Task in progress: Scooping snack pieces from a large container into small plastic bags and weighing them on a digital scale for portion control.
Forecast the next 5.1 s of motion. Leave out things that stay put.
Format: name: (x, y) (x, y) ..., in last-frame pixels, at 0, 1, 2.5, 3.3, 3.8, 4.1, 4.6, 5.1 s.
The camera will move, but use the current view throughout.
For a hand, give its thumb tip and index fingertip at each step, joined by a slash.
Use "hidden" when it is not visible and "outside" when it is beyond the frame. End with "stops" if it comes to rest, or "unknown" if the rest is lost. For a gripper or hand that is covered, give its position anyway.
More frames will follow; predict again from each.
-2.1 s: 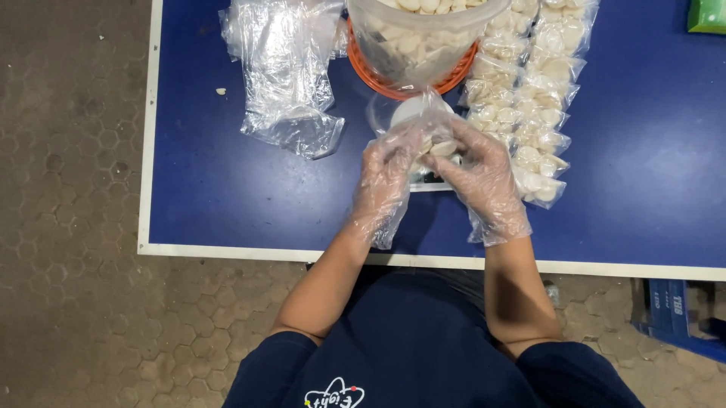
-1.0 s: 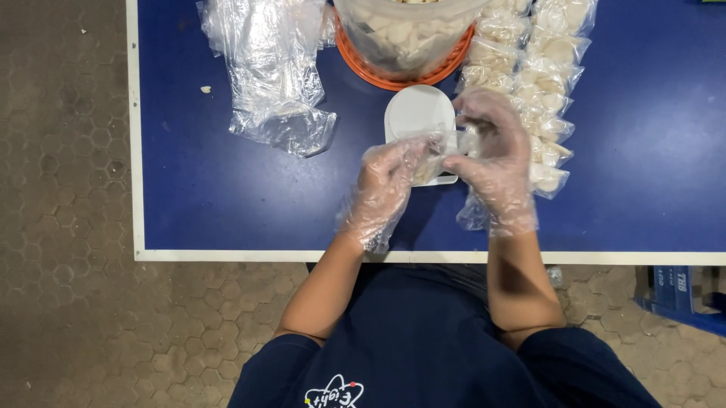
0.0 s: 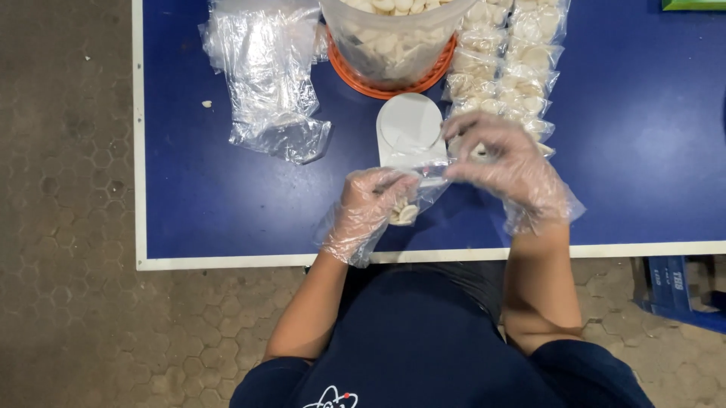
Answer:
clear plastic bag filled with snack pieces: (410, 201) (411, 141) (406, 126) (414, 129) (365, 177) (390, 189) (393, 193) (395, 203)
left hand: (418, 176)/(415, 178) (415, 153)/(405, 135) (340, 140)/(347, 141) (417, 152)/(415, 109) (403, 192)/(376, 151) (419, 196)/(394, 174) (407, 194)/(384, 178) (392, 194)/(387, 179)
right hand: (436, 167)/(455, 159) (438, 130)/(428, 117) (599, 120)/(591, 110) (597, 135)/(592, 127) (617, 162)/(628, 155) (417, 191)/(433, 158) (426, 186)/(439, 130) (422, 198)/(427, 145)

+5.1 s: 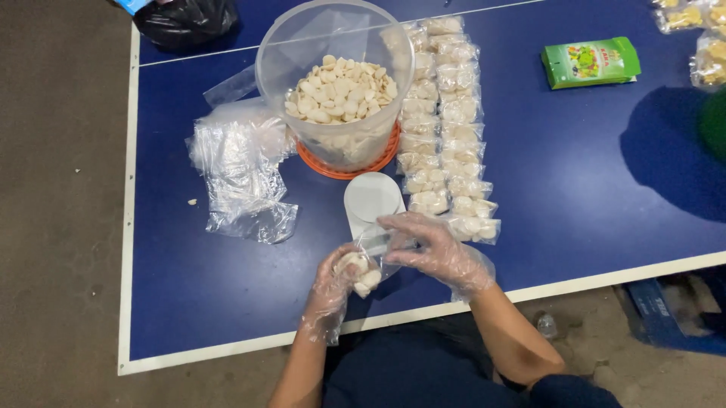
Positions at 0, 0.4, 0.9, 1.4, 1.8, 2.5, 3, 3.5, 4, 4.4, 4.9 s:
clear plastic bag filled with snack pieces: (364, 269) (365, 251) (357, 221) (365, 205) (370, 202) (366, 209) (369, 207) (374, 223) (382, 220) (373, 219) (366, 222)
left hand: (361, 260)/(356, 247) (356, 232)/(353, 222) (349, 210)/(348, 201) (363, 198)/(361, 193) (361, 196)/(361, 190) (336, 197)/(333, 174) (367, 197)/(367, 187) (367, 206)/(367, 201) (362, 226)/(357, 224) (386, 235)/(373, 197) (374, 235)/(360, 206)
right hand: (383, 260)/(380, 216) (380, 224)/(374, 177) (407, 160)/(422, 115) (373, 198)/(368, 194) (372, 193)/(382, 182) (363, 219)/(367, 200) (373, 194)/(371, 184) (374, 212)/(369, 193) (383, 203)/(378, 188) (375, 204)/(371, 186) (384, 214)/(386, 207)

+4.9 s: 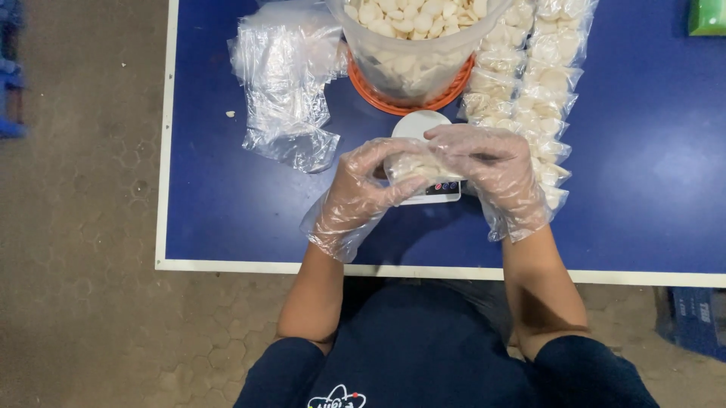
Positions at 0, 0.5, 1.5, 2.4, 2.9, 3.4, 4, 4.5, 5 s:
clear plastic bag filled with snack pieces: (420, 167) (426, 169) (436, 221) (545, 44) (512, 0) hidden hidden hidden hidden
small clear plastic bag: hidden hidden hidden hidden hidden hidden (308, 147) (324, 143) (353, 141)
crinkled empty clear plastic bag: hidden hidden hidden hidden hidden hidden hidden (305, 136) (335, 149)
left hand: (428, 184)/(418, 147) (420, 161)/(412, 152) (434, 205)/(435, 199) (376, 171)/(371, 155) (372, 168)/(375, 160) (342, 155)/(336, 146) (300, 142)/(296, 132) (327, 163)/(326, 158) (349, 177)/(330, 152)
right hand: (443, 161)/(447, 153) (425, 191)/(427, 133) (434, 235)/(439, 206) (535, 57)/(556, 22) outside (637, 20)/(636, 16) (652, 203)/(652, 188) (493, 156)/(489, 149) (372, 147)/(384, 144)

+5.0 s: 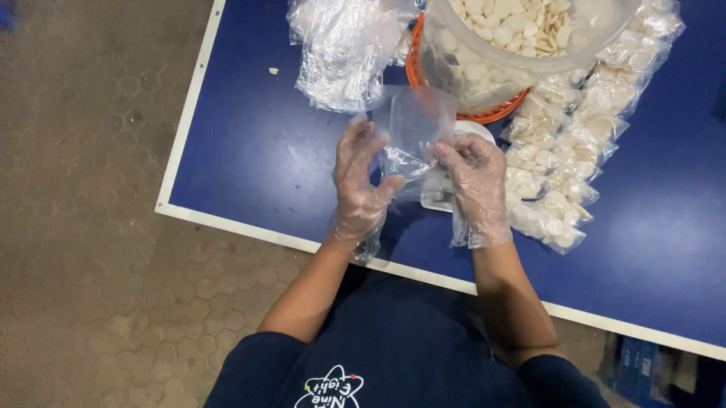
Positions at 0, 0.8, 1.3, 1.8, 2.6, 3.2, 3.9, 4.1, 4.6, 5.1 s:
small clear plastic bag: (414, 136) (443, 162) (422, 166) (424, 171) (469, 166) (470, 187) (439, 217) (440, 240) (434, 222) (415, 201)
crinkled empty clear plastic bag: (406, 142) (424, 166) (407, 161) (408, 154) (371, 147) (359, 142) stops
left hand: (405, 171)/(391, 142) (421, 156)/(433, 158) (409, 148)/(416, 154) (411, 142)/(416, 140) (388, 111)/(376, 95) (467, 144)/(464, 139) (468, 160)/(475, 155) (478, 169)/(478, 180) (464, 163)/(467, 178) (420, 161)/(447, 160)
right hand: (427, 147)/(439, 147) (454, 152)/(469, 153) (440, 154)/(453, 154) (448, 149)/(453, 152) (495, 144)/(506, 150) (482, 153)/(504, 148) (462, 168)/(469, 170) (463, 166)/(468, 168) (460, 185)/(465, 202) (458, 190)/(458, 164)

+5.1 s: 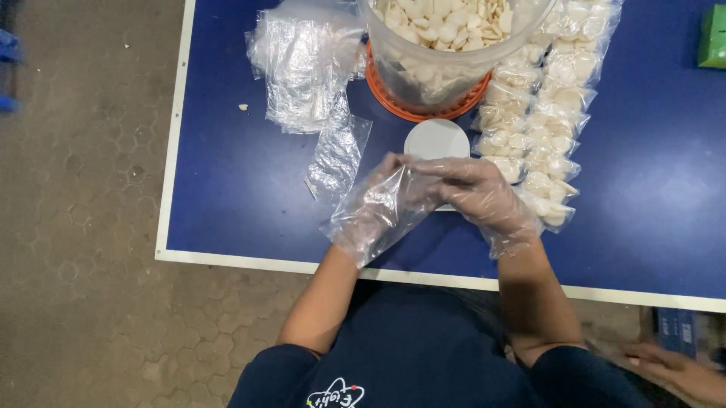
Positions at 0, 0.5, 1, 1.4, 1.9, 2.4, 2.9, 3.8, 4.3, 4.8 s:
small clear plastic bag: (383, 207) (409, 172) (402, 189) (372, 159) (376, 156) (375, 156) (373, 151) (374, 160) stops
left hand: (381, 168)/(409, 163) (427, 202)/(408, 134) (416, 209)/(423, 156) (380, 160)/(370, 135) (387, 163)/(371, 131) (386, 160)/(372, 133) (384, 158)/(376, 136) (388, 163)/(379, 142) (391, 168)/(380, 147) (391, 167)/(367, 131)
right hand: (423, 190)/(417, 165) (427, 169)/(421, 154) (425, 197)/(404, 173) (461, 5)/outside (455, 65)/(442, 38) (425, 46)/(435, 28) (440, 13)/(432, 10) (375, 134)/(364, 127) (379, 148)/(365, 136) (431, 2)/outside

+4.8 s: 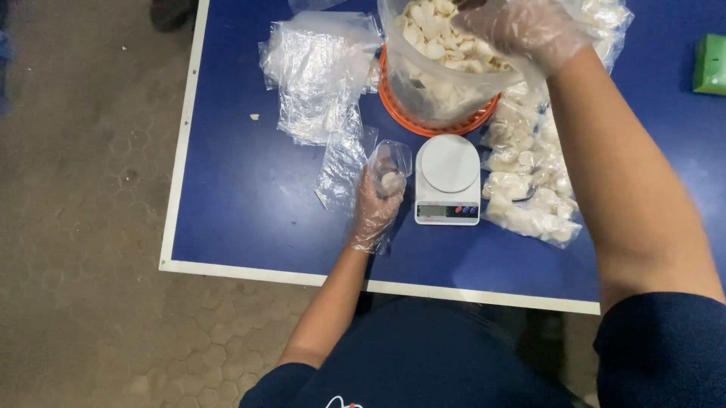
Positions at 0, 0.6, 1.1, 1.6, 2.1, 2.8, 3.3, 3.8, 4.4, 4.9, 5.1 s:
left hand: (404, 182)/(382, 146) (403, 175)/(383, 143) (405, 175)/(382, 140) (401, 179)/(393, 155) (404, 187)/(394, 162) (402, 185)/(395, 156) (401, 184)/(383, 152) (403, 180)/(387, 147) (404, 180)/(384, 145) (403, 183)/(383, 152) (403, 185)/(390, 156)
right hand: (453, 26)/(457, 0) (452, 70)/(438, 54) (451, 44)/(434, 18) (457, 59)/(453, 40) (394, 158)/(390, 154) (386, 148)/(374, 133) (402, 115)/(389, 102) (476, 75)/(454, 76) (459, 49)/(452, 45) (440, 60)/(457, 90) (400, 154)/(400, 149)

